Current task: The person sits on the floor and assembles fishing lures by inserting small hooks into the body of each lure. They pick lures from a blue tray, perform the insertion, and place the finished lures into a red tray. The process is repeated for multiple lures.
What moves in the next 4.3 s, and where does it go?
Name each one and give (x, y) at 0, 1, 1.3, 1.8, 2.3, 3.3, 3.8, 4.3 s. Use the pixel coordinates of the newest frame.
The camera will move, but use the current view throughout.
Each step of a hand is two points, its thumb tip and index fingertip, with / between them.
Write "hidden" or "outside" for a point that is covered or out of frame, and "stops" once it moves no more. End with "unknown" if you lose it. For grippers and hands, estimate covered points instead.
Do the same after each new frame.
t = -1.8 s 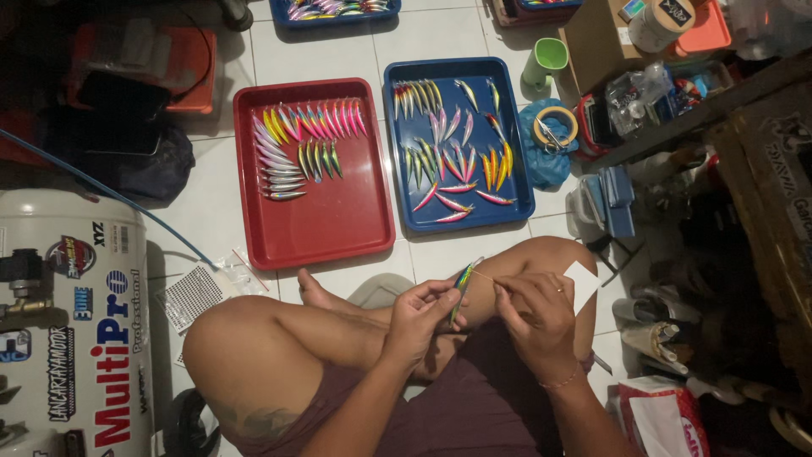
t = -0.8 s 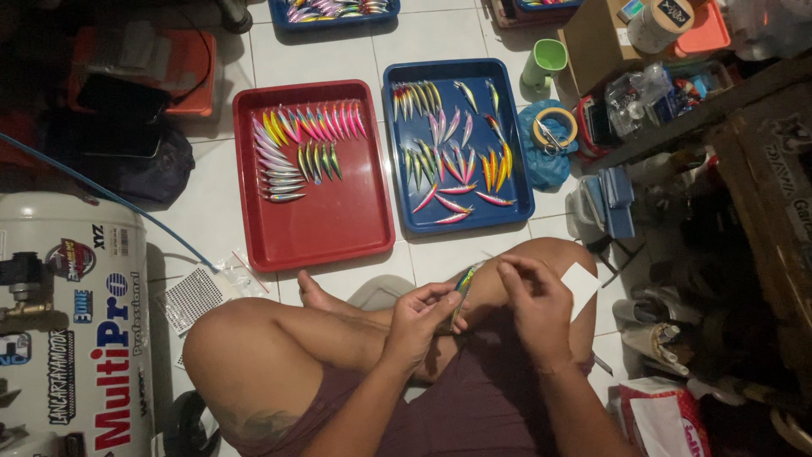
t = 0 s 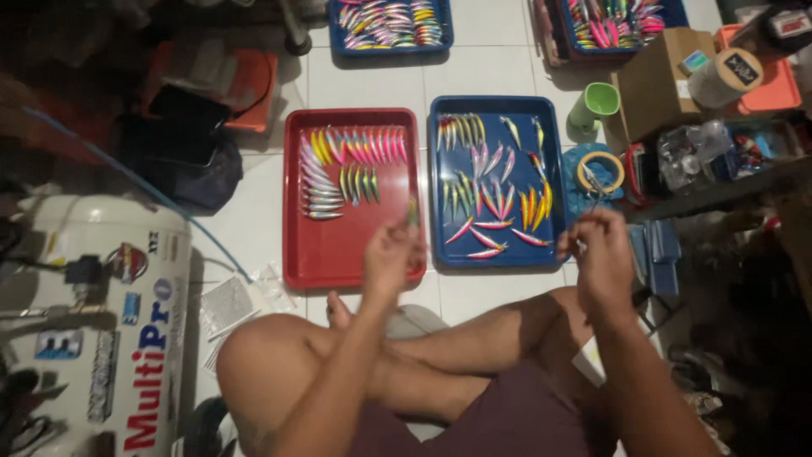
green and yellow fishing lure: (412, 221) (385, 180) (383, 173) (383, 185) stops
green and yellow fishing lure: (538, 132) (538, 132) (545, 123) (501, 220) (479, 320) (504, 330) (510, 330) (491, 317)
thin wooden toothpick: hidden hidden hidden hidden (619, 336) (617, 366) (610, 355) (524, 328)
left hand: (417, 231)/(410, 227) (390, 194)/(386, 201) (387, 182)/(386, 196) (510, 228)/(502, 219) (482, 319)/(485, 317) (502, 339)/(499, 335) (510, 344)/(503, 337) (492, 331)/(487, 327)
right hand: (582, 225)/(585, 213) (537, 147)/(548, 148) (544, 134)/(555, 135) (499, 239)/(508, 228) (630, 351)/(629, 344) (624, 377)/(627, 372) (624, 366)/(621, 358) (535, 337)/(534, 332)

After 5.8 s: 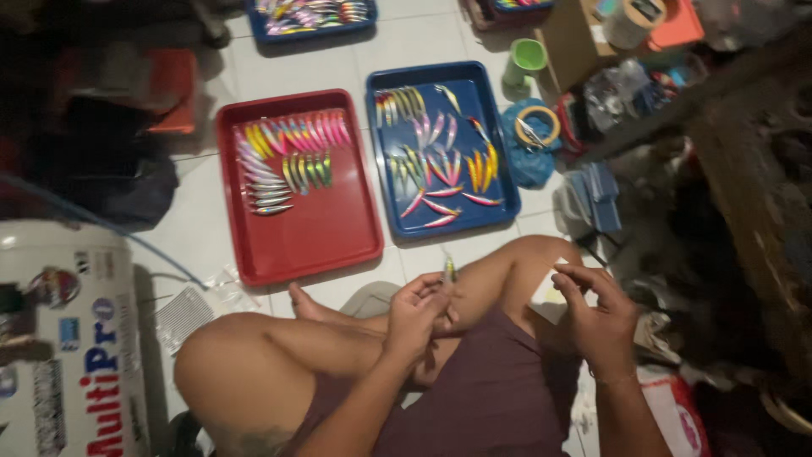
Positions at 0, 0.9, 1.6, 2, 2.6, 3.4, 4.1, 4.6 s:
thin wooden toothpick: hidden (565, 296) (564, 300) (563, 302) (567, 293) (477, 269) stops
right hand: (559, 275)/(559, 270) (579, 309)/(578, 303) (582, 313)/(577, 310) (575, 311)/(575, 309) (586, 308)/(581, 302) (490, 277)/(487, 273) (483, 276)/(479, 273) (487, 272)/(481, 267)

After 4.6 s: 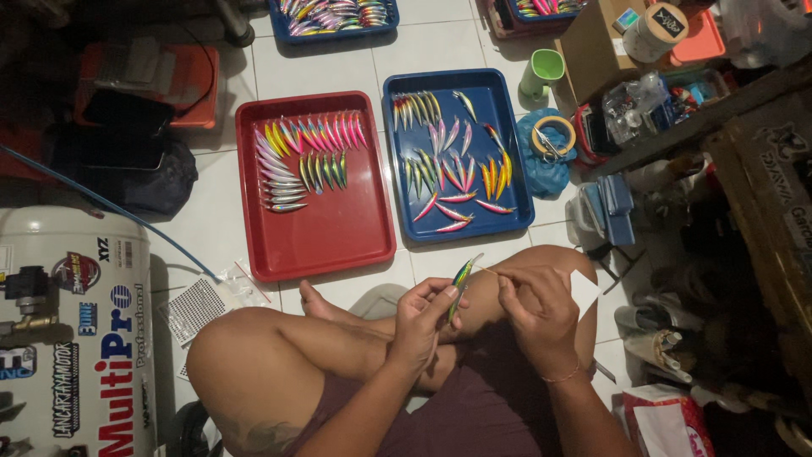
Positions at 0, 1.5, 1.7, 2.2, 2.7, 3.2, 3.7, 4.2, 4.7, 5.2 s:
green and yellow fishing lure: (461, 279) (346, 181) (349, 175) (352, 164) stops
left hand: (456, 290)/(456, 287) (348, 189)/(344, 189) (354, 183)/(351, 186) (354, 170)/(350, 181) (354, 169)/(350, 180) (355, 168)/(354, 182) (366, 176)/(360, 187) (365, 175)/(360, 185) (365, 174)/(361, 186) (368, 153)/(371, 165)
right hand: (503, 279)/(498, 273) (511, 137)/(514, 132) (497, 136)/(501, 133) (512, 135)/(516, 132) (480, 156)/(483, 152) (437, 156)/(441, 155) (437, 112)/(445, 110) (401, 118)/(412, 115) stops

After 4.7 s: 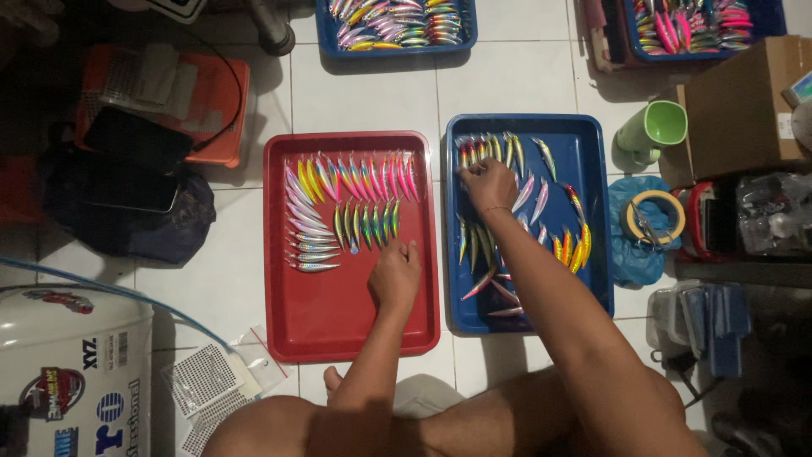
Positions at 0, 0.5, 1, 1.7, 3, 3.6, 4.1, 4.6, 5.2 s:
red-headed striped fishing lure: (473, 155) (472, 165) (500, 423) outside (486, 451) (502, 454) (510, 455) outside outside
left hand: (412, 245)/(406, 256) (422, 229)/(422, 237) (503, 416)/(507, 427) outside outside outside outside outside outside
right hand: (459, 171)/(470, 174) (469, 182)/(479, 180) (504, 447)/(506, 441) outside outside outside outside outside outside

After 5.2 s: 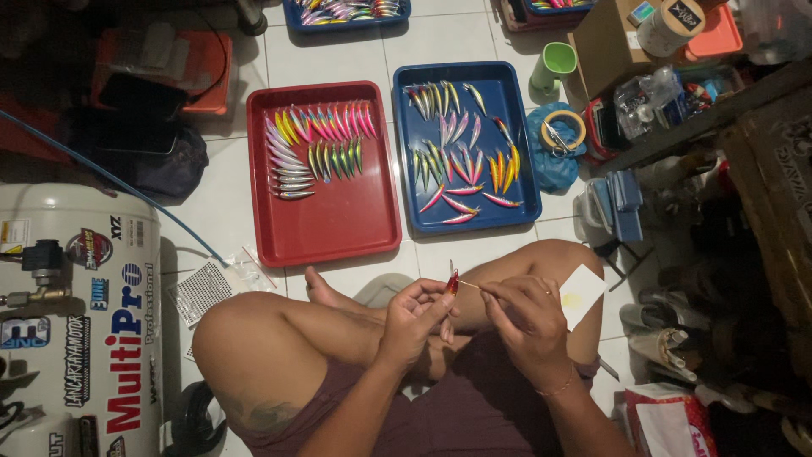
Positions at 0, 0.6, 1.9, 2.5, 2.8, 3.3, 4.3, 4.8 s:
thin wooden toothpick: (472, 286) (472, 282) (541, 276) (584, 304) (583, 300) (554, 286) (474, 275) (476, 273)
right hand: (485, 295)/(482, 289) (483, 292)/(480, 287) (550, 287)/(549, 281) (594, 315)/(595, 310) (596, 314)/(594, 307) (562, 292)/(559, 285) (484, 284)/(481, 278) (486, 282)/(483, 276)

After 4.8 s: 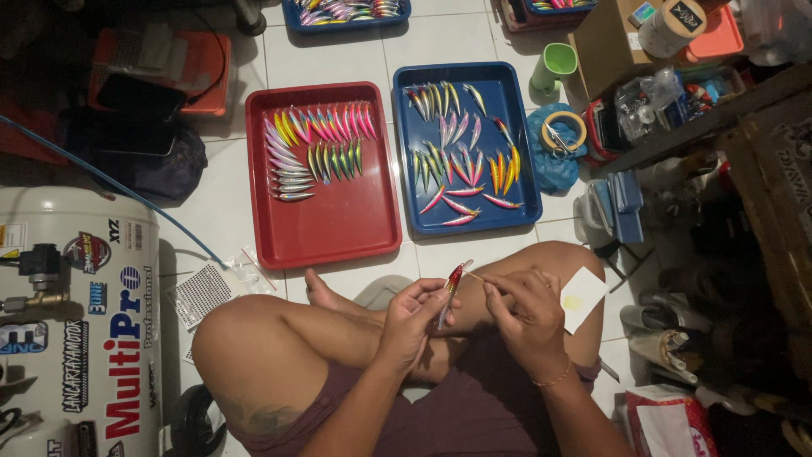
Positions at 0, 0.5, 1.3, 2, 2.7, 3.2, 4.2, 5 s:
red-headed striped fishing lure: (450, 291) (451, 291) (452, 290) (382, 222) (377, 187) stops
red-headed yellow fishing lure: (501, 131) (501, 131) (501, 131) (501, 131) (501, 131) (501, 131) (492, 94) (442, 264)
thin wooden toothpick: (477, 277) (477, 279) (477, 280) (442, 259) (431, 250) hidden hidden (589, 289)
left hand: (447, 293)/(446, 286) (447, 293)/(447, 286) (448, 293)/(448, 286) (381, 221)/(376, 220) (377, 184)/(376, 187) (377, 183)/(372, 183) (410, 174)/(397, 168) (444, 273)/(455, 277)
right hand: (487, 286)/(484, 280) (487, 288)/(485, 282) (488, 289)/(485, 283) (451, 267)/(446, 266) (439, 260)/(435, 255) (485, 156)/(490, 165) (487, 103)/(492, 104) (599, 307)/(597, 295)

